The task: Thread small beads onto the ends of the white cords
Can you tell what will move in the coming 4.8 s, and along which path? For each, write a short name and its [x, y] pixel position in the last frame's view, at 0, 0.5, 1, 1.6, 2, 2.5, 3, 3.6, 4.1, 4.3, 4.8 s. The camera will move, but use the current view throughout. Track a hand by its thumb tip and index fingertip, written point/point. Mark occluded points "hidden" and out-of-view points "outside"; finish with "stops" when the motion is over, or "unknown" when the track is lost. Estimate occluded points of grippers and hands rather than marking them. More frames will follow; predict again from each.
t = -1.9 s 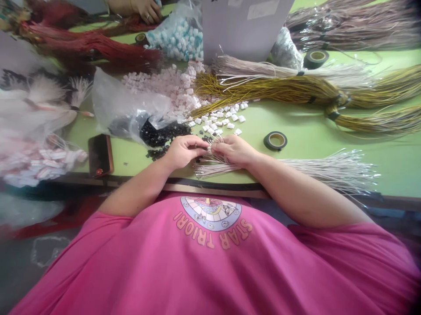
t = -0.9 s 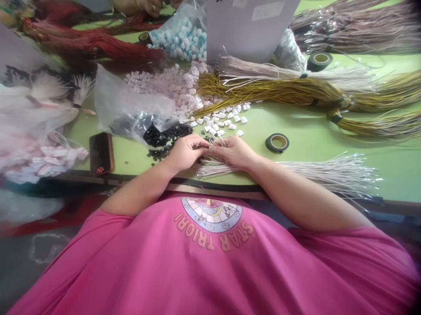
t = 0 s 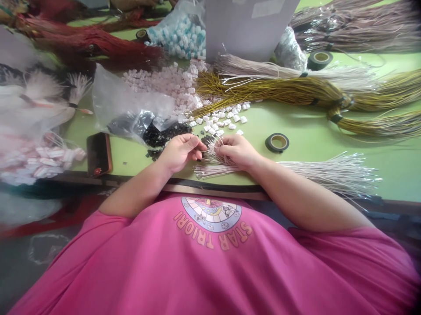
left hand: [201, 136]/[201, 146] [204, 149]/[204, 142] [205, 148]/[204, 144] [207, 152]/[206, 147] [202, 151]/[205, 146] [206, 149]/[207, 145] [206, 148]/[207, 144] [205, 148]/[206, 147] [199, 146]/[192, 140] [203, 143]/[196, 143] [207, 152]/[207, 144]

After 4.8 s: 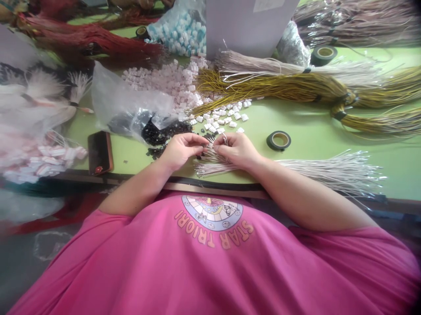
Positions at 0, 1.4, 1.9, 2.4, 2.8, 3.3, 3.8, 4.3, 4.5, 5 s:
left hand: [207, 150]/[207, 142] [206, 146]/[207, 141] [209, 147]/[210, 143] [195, 140]/[198, 135] [185, 156]/[187, 156] [207, 147]/[207, 147] [208, 150]/[207, 146] [210, 152]/[210, 148] [211, 151]/[211, 148] [181, 145]/[183, 144]
right hand: [217, 148]/[214, 151] [215, 144]/[214, 148] [213, 145]/[213, 149] [217, 143]/[217, 142] [217, 152]/[215, 150] [216, 152]/[215, 154] [216, 152]/[215, 155] [215, 152]/[214, 155] [213, 151]/[213, 154] [216, 150]/[214, 147]

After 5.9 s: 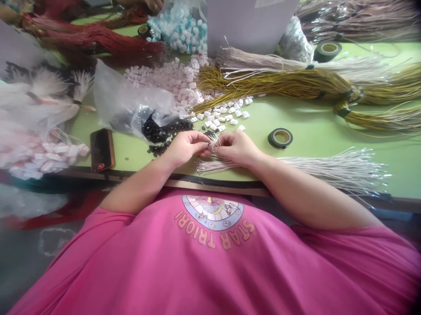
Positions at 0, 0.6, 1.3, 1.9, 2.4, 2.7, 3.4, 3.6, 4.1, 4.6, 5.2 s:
left hand: [210, 146]/[209, 142] [213, 150]/[212, 144] [215, 153]/[214, 148] [207, 149]/[212, 147] [174, 140]/[175, 140] [179, 140]/[180, 140] [211, 150]/[210, 144] [211, 150]/[211, 144] [210, 150]/[213, 147] [212, 152]/[214, 150] [208, 150]/[210, 146]

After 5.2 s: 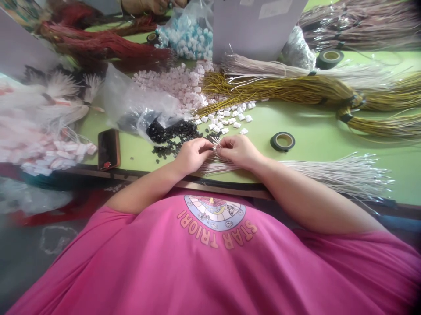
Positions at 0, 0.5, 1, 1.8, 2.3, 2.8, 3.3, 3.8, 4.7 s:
left hand: [212, 152]/[214, 147] [209, 149]/[212, 147] [187, 139]/[189, 138] [197, 147]/[200, 144] [198, 147]/[199, 143] [210, 152]/[210, 145] [210, 150]/[213, 146] [215, 153]/[216, 149] [193, 148]/[194, 145]

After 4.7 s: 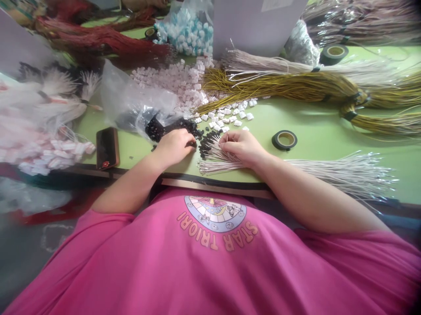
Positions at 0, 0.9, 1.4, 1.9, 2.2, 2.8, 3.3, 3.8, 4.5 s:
left hand: [193, 146]/[194, 143] [209, 146]/[210, 143] [214, 149]/[214, 147] [184, 135]/[187, 133] [191, 139]/[190, 136] [208, 147]/[209, 139] [215, 149]/[213, 143] [216, 149]/[212, 144] [218, 151]/[212, 147]

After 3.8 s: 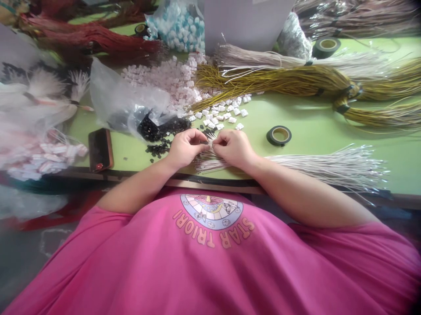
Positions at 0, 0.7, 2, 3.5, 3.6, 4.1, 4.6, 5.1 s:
left hand: [211, 147]/[206, 142] [213, 149]/[206, 146] [174, 140]/[178, 138] [211, 146]/[208, 141] [212, 147]/[209, 141] [217, 150]/[213, 145] [208, 144]/[208, 142] [203, 146]/[209, 141]
right hand: [216, 146]/[215, 149] [216, 146]/[214, 152] [216, 148]/[218, 147] [216, 145]/[217, 153] [215, 145]/[217, 153] [217, 148]/[220, 154] [215, 142]/[213, 144] [216, 166]/[210, 159]

